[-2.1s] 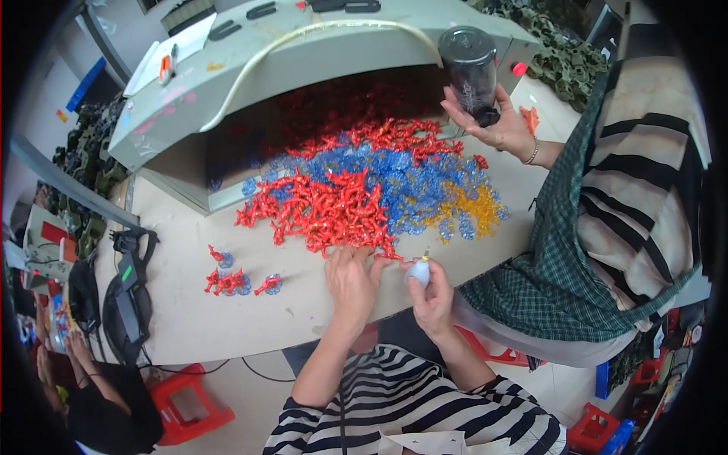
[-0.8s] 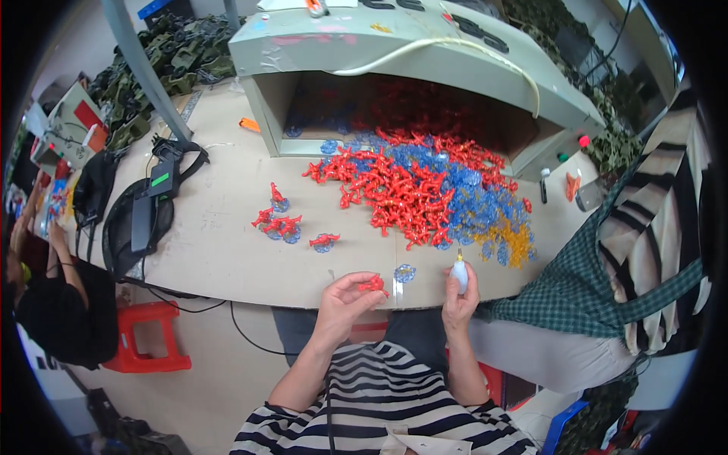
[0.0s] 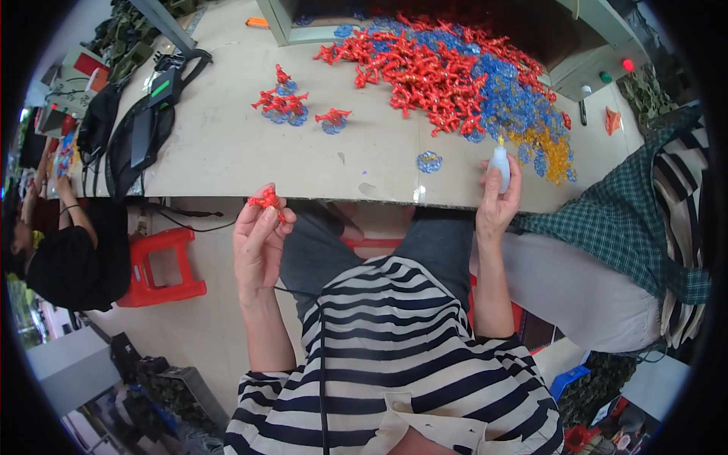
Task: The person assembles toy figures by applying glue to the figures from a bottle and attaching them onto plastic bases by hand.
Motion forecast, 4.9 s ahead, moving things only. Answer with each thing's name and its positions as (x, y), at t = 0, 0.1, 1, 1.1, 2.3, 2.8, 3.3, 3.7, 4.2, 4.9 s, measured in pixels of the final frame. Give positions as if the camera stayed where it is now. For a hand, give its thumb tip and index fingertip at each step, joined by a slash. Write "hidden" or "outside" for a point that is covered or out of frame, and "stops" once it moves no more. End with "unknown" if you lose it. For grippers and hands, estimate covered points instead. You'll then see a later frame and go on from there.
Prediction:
glue bottle with yellow nozzle: (499, 169) (501, 169) (483, 161) (485, 160) (444, 195) (447, 196) (445, 198) (451, 199) (485, 179) (473, 152)
red toy figure: (267, 202) (263, 205) (329, 206) (340, 206) (375, 185) (380, 184) (380, 185) (384, 186) (385, 189) (384, 198)
left hand: (268, 210)/(271, 185) (261, 212)/(264, 189) (324, 211)/(331, 200) (335, 209)/(343, 199) (360, 180)/(379, 177) (365, 178)/(387, 174) (366, 180)/(391, 172) (370, 180)/(394, 174) (376, 188)/(394, 178) (373, 193)/(385, 189)
right hand: (494, 168)/(502, 153) (495, 170)/(504, 154) (477, 160)/(485, 147) (477, 164)/(485, 149) (427, 211)/(439, 181) (429, 211)/(442, 183) (430, 210)/(439, 184) (434, 212)/(443, 184) (465, 195)/(476, 175) (438, 179)/(441, 153)

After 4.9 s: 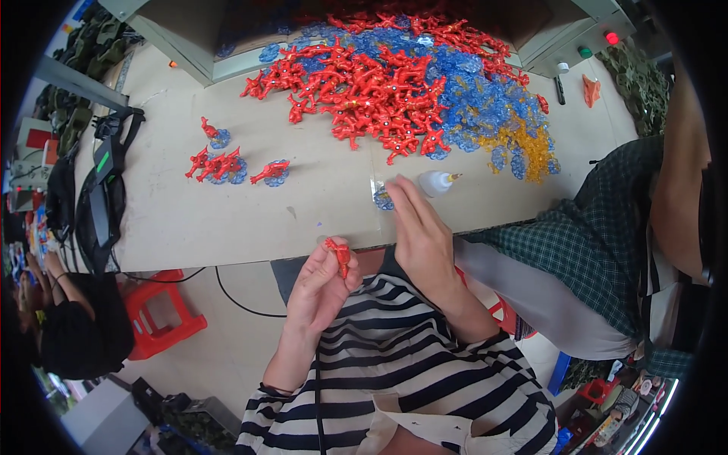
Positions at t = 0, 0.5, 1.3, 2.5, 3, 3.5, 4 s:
red toy figure: (340, 255) (339, 257) (361, 271) (369, 291) (369, 290) (374, 294) (378, 288)
translucent blue plastic base: (384, 198) (374, 254) (396, 271) (396, 293) (389, 308) (392, 312) (401, 290)
left hand: (327, 253)/(340, 243) (332, 259)/(348, 243) (361, 272)/(362, 259) (383, 293)/(379, 283) (377, 307)/(372, 295) (379, 308)/(376, 300) (388, 290)/(384, 279)
right hand: (399, 216)/(398, 188) (380, 276)/(371, 233) (400, 271)/(398, 258) (390, 298)/(393, 279) (384, 314)/(393, 295) (385, 318)/(392, 298) (395, 296)/(393, 280)

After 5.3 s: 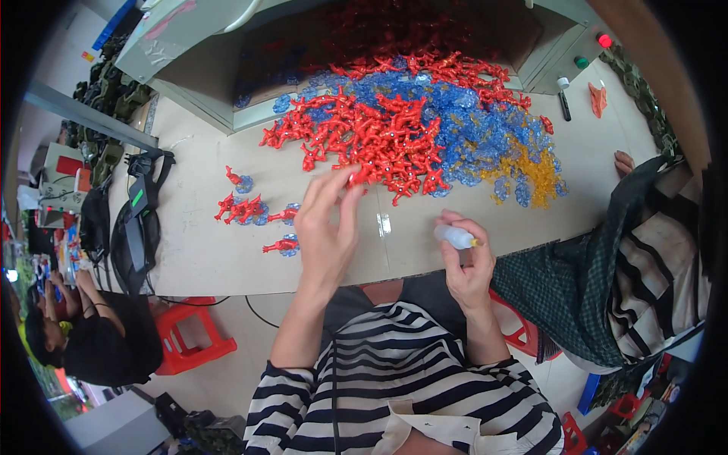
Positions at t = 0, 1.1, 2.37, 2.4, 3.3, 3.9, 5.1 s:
glue bottle with yellow nozzle: (457, 237) (447, 293) (440, 294) (440, 294) (419, 228) stops
red toy figure: (362, 175) (370, 266) (374, 267) (374, 266) (378, 279) (391, 280) (406, 286)
left hand: (357, 190)/(354, 170) (360, 274)/(370, 254) (364, 273)/(375, 253) (364, 273)/(376, 253) (373, 283)/(376, 269) (385, 286)/(389, 270) (400, 291)/(402, 274)
right hand: (441, 242)/(455, 222) (428, 304)/(438, 272) (422, 301)/(431, 275) (422, 301)/(430, 274) (487, 210)/(492, 197) (493, 186)/(504, 168) (430, 302)/(426, 284)

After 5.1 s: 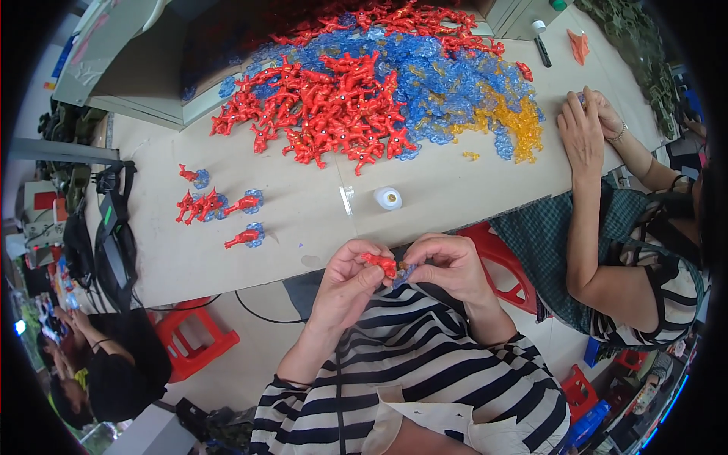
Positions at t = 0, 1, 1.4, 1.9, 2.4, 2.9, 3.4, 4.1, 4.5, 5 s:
glue bottle with yellow nozzle: (388, 199) (388, 199) (388, 199) (388, 199) (388, 199) (388, 199) (388, 199) (388, 199) (388, 199) (405, 227)
red toy figure: (381, 264) (386, 279) (381, 281) (375, 290) (385, 291) (378, 284) (287, 223) hidden hidden hidden
translucent blue plastic base: (404, 274) (403, 282) (395, 290) (388, 304) (399, 302) (393, 292) hidden hidden hidden hidden
bunch of red figures on blue bases: (201, 206) (201, 206) (201, 206) (201, 206) (201, 206) (201, 206) (201, 206) (149, 232) (139, 233) (139, 233)
left hand: (376, 270)/(376, 251) (381, 279)/(380, 278) (383, 284)/(372, 277) (377, 295)/(362, 292) (386, 292)/(385, 287) (377, 287)/(378, 276) (289, 235)/(286, 215) (186, 197)/(172, 189) (242, 158)/(223, 146) (297, 224)/(295, 192)
right hand: (411, 277)/(404, 258) (408, 285)/(406, 268) (400, 289)/(400, 276) (392, 306)/(400, 291) (399, 297)/(403, 286) (397, 289)/(397, 279) (424, 227)/(426, 213) (410, 214)/(416, 183) (389, 214)/(399, 178) (394, 234)/(400, 205)

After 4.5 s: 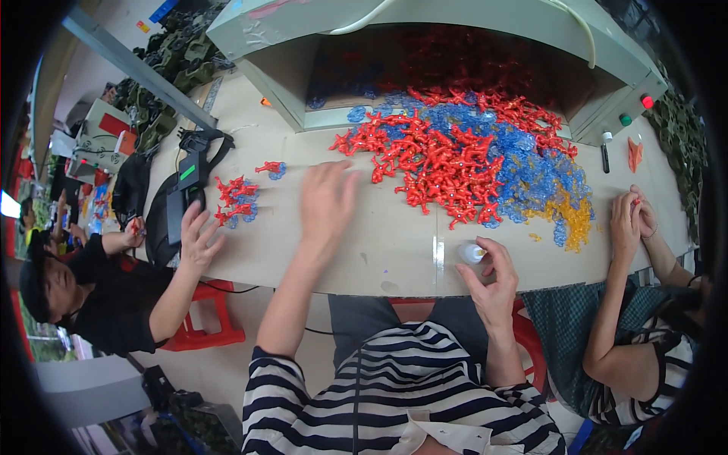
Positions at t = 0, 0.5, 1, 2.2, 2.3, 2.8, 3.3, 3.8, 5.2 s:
glue bottle with yellow nozzle: (471, 254) (479, 278) (492, 315) (479, 315) (483, 314) (485, 312) (454, 254) stops
red toy figure: hidden (398, 251) (416, 285) (421, 286) (421, 285) (423, 284) (415, 287) (424, 290) (440, 308)
translucent blue plastic base: hidden hidden hidden hidden hidden hidden hidden (490, 225) (466, 314)
left hand: (355, 180)/(343, 163) (394, 251)/(396, 225) (405, 284)/(419, 280) (410, 282)/(424, 278) (410, 282)/(424, 278) (413, 279)/(426, 276) (406, 286)/(419, 279) (417, 289)/(427, 282) (437, 310)/(439, 301)
right hand: (462, 267)/(479, 240) (466, 282)/(477, 261) (466, 324)/(484, 294) (457, 323)/(470, 296) (461, 321)/(474, 295) (463, 319)/(475, 293) (452, 266)/(460, 245) (492, 234)/(505, 223) (466, 318)/(472, 304)

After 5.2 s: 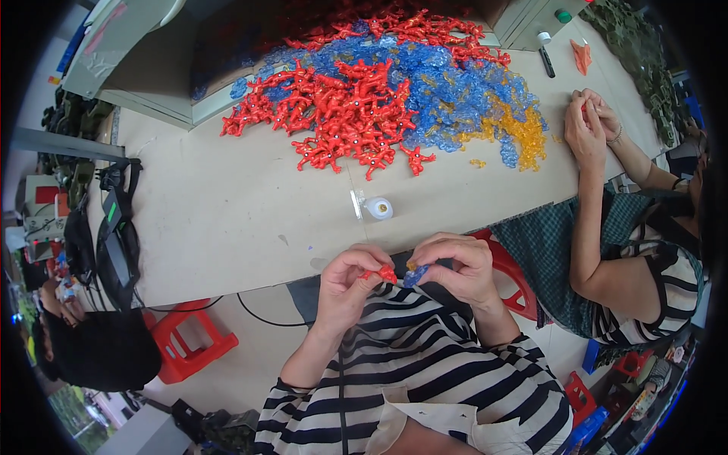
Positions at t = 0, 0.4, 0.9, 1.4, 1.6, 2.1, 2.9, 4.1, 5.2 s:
glue bottle with yellow nozzle: (379, 208) (379, 208) (379, 208) (379, 208) (379, 208) (379, 208) (379, 208) (379, 208) (426, 264)
red toy figure: (381, 274) (386, 277) (385, 274) (383, 283) (382, 280) (388, 280) (388, 283) (233, 213) (233, 213)
translucent blue plastic base: (414, 274) (409, 281) (406, 278) (402, 286) (402, 290) (400, 299) (404, 289) hidden (247, 206)
left hand: (378, 277)/(376, 268) (381, 275)/(383, 270) (380, 270)/(384, 266) (389, 284)/(386, 276) (388, 287)/(381, 280) (392, 287)/(383, 283) (397, 281)/(392, 273) (299, 176)/(299, 146) (337, 244)/(348, 234)
right hand: (416, 277)/(417, 261) (413, 282)/(414, 268) (409, 282)/(410, 268) (401, 291)/(403, 273) (402, 296)/(405, 276) (402, 302)/(406, 286) (402, 286)/(405, 274) (383, 232)/(393, 195) (407, 276)/(415, 243)

